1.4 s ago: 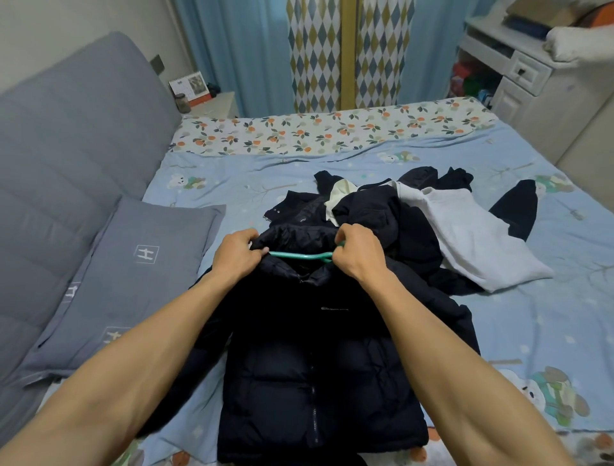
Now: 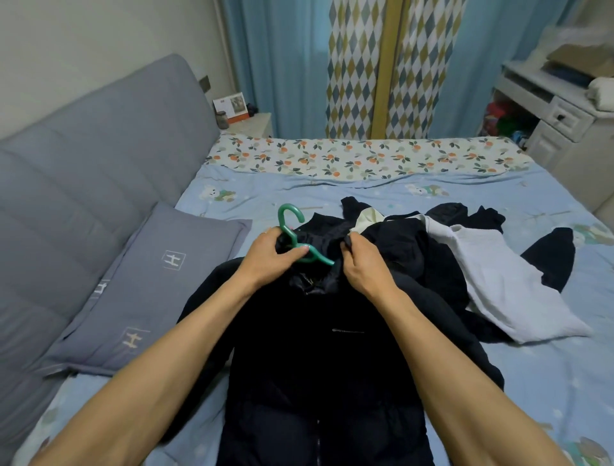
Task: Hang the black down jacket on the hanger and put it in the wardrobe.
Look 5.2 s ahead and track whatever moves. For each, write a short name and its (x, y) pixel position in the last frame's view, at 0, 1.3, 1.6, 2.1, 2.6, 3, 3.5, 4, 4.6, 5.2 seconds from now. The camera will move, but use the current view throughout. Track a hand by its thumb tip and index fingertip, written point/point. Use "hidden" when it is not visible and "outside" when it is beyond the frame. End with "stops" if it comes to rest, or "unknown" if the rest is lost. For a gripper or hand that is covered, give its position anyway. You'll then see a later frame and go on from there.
black down jacket: (321, 360) (263, 308) (223, 304) (76, 347) outside hidden hidden hidden hidden hidden
green plastic hanger: (305, 248) (257, 168) (196, 161) (9, 165) outside hidden hidden hidden hidden hidden
left hand: (301, 245)/(295, 237) (253, 152)/(246, 145) (178, 185)/(168, 179) outside unknown
right hand: (344, 244)/(351, 253) (287, 193)/(288, 189) (230, 180)/(235, 181) (82, 185)/(90, 184) outside unknown

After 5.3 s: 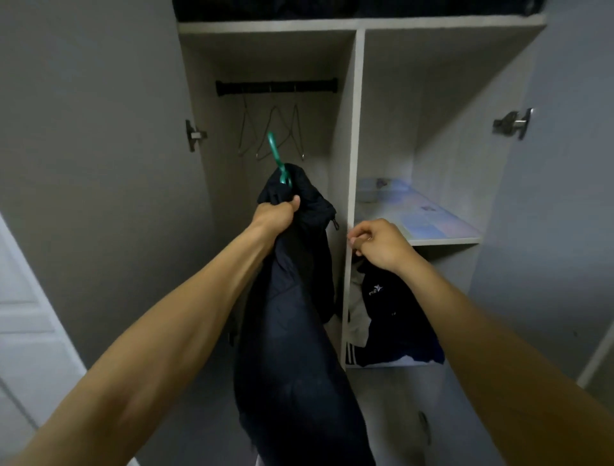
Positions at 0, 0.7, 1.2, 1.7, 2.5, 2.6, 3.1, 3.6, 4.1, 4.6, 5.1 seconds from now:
black down jacket: (293, 327) (326, 239) (309, 204) (312, 209) (315, 224) (315, 217) (316, 199) (314, 211) (306, 217) (312, 201) (307, 205)
green plastic hanger: (281, 167) (313, 110) (309, 79) (310, 97) (308, 116) (309, 102) (309, 83) (309, 97) stops
left hand: (302, 194)/(286, 207) (326, 135)/(318, 144) (321, 100)/(308, 115) (323, 122)/(310, 129) (321, 141)/(312, 149) (321, 127)/(311, 136) (317, 109)/(308, 116) (322, 127)/(309, 130) (329, 204)/(300, 170) (317, 221)/(304, 204) (295, 138)/(279, 135)
right hand: (354, 240)/(348, 243) (337, 171)/(336, 181) (316, 162)/(324, 166) (322, 175)/(327, 178) (328, 187)/(328, 190) (327, 176)/(328, 179) (326, 148)/(327, 151) (320, 170)/(326, 173) (325, 231)/(330, 224) (329, 221)/(336, 207) (332, 175)/(326, 172)

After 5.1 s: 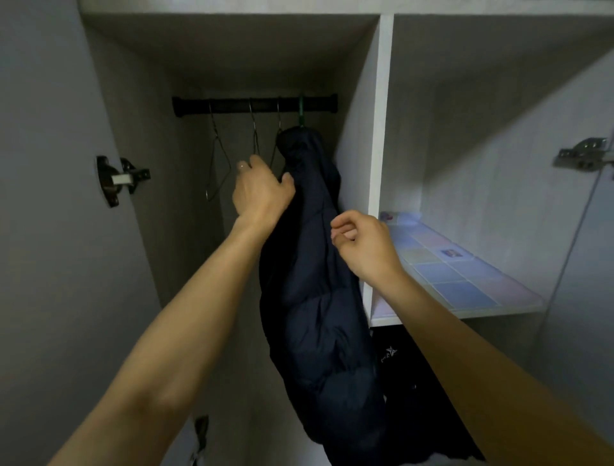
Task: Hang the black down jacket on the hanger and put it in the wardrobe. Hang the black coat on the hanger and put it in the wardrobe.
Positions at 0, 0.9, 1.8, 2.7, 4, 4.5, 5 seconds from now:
metal wire hanger: (256, 149) (253, 135) (343, 412) hidden hidden hidden hidden
left hand: (284, 176)/(261, 171) (276, 148)/(279, 150) outside unknown
right hand: (342, 233)/(333, 227) (371, 233)/(343, 225) outside unknown

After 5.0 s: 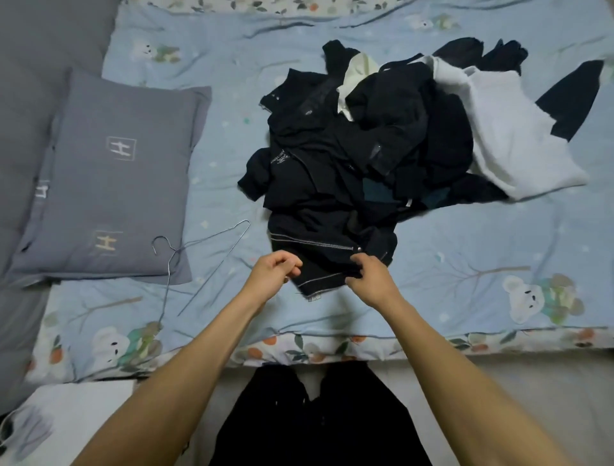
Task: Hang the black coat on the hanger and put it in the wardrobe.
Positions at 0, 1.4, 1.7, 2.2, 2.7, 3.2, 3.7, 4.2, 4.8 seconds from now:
black coat with silver zippers: (317, 231) (310, 211) (300, 200) (309, 215) (260, 253) (268, 271) (258, 274) (246, 280) (242, 278)
left hand: (293, 261)/(301, 265) (305, 194)/(272, 211) (292, 179)/(272, 180) (270, 193)/(273, 189) (221, 240)/(230, 217) (232, 298)/(243, 231) (202, 258)/(210, 254) (213, 255)/(205, 239) (173, 259)/(174, 257)
right hand: (348, 278)/(352, 255) (329, 210)/(356, 162) (337, 175)/(332, 169) (324, 206)/(315, 168) (263, 210)/(270, 218) (253, 229)/(253, 239) (267, 250)/(255, 239) (241, 252)/(256, 259) (267, 237)/(275, 252)

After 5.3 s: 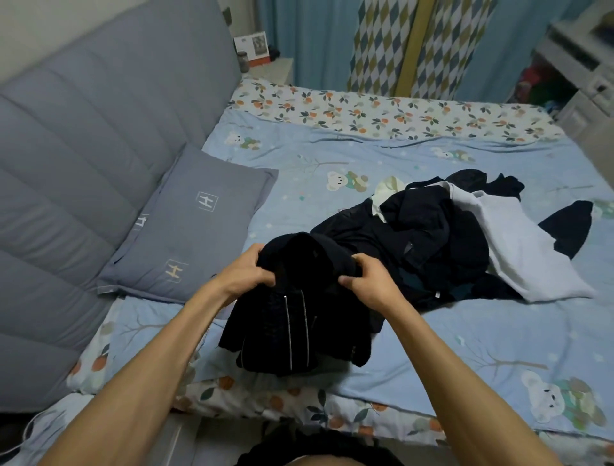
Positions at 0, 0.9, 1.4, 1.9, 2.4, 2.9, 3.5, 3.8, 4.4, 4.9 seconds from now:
black coat with silver zippers: (299, 307) (307, 310) (378, 322) outside outside outside (437, 386) (389, 351) (387, 323) (415, 283)
left hand: (275, 283)/(279, 260) (284, 242)/(278, 258) (329, 256)/(333, 245) (584, 17)/outside (501, 315)/(456, 260) outside (392, 227)/(380, 240) (366, 241)/(352, 248) (386, 220)/(403, 216) (423, 193)/(434, 186)
right hand: (340, 276)/(342, 265) (368, 313)/(364, 304) (461, 283)/(454, 287) outside outside unknown

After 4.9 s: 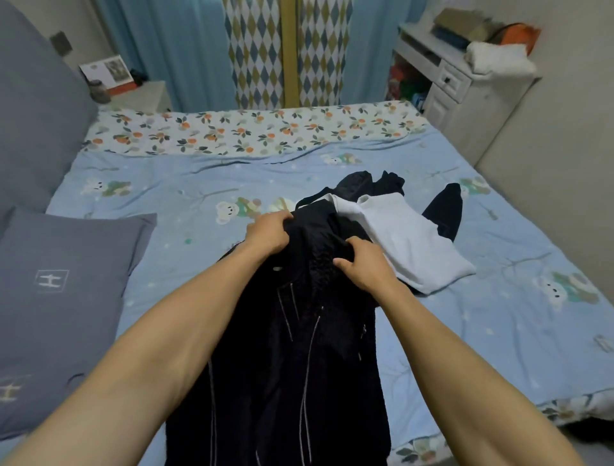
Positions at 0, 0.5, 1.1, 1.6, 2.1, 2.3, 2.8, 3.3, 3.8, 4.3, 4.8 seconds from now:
metal wire hanger: (99, 403) (99, 403) (99, 403) (99, 403) (99, 403) (99, 403) (99, 403) (99, 403) (99, 403) (99, 403) (104, 425)
black coat with silver zippers: (283, 346) (310, 361) (307, 353) (329, 326) (295, 364) (295, 364) (294, 359) (271, 358) (254, 352) (236, 352) (236, 352)
left hand: (280, 232)/(294, 219) (345, 323)/(345, 323) (376, 371)/(398, 350) (460, 292)/(462, 293) (366, 337)/(368, 335) (261, 374)/(267, 371) (176, 442)/(166, 439) (115, 394)/(116, 397) (58, 366)/(73, 337) (96, 441)/(76, 417) outside/(57, 449)
right hand: (336, 258)/(345, 247) (382, 370)/(386, 372) (404, 381)/(399, 383) (535, 319)/(524, 312) (410, 358)/(395, 353) (336, 375)/(326, 375) (211, 419)/(205, 420) (183, 387)/(182, 380) (121, 351)/(123, 346) (125, 407)/(132, 404) (133, 412)/(137, 407)

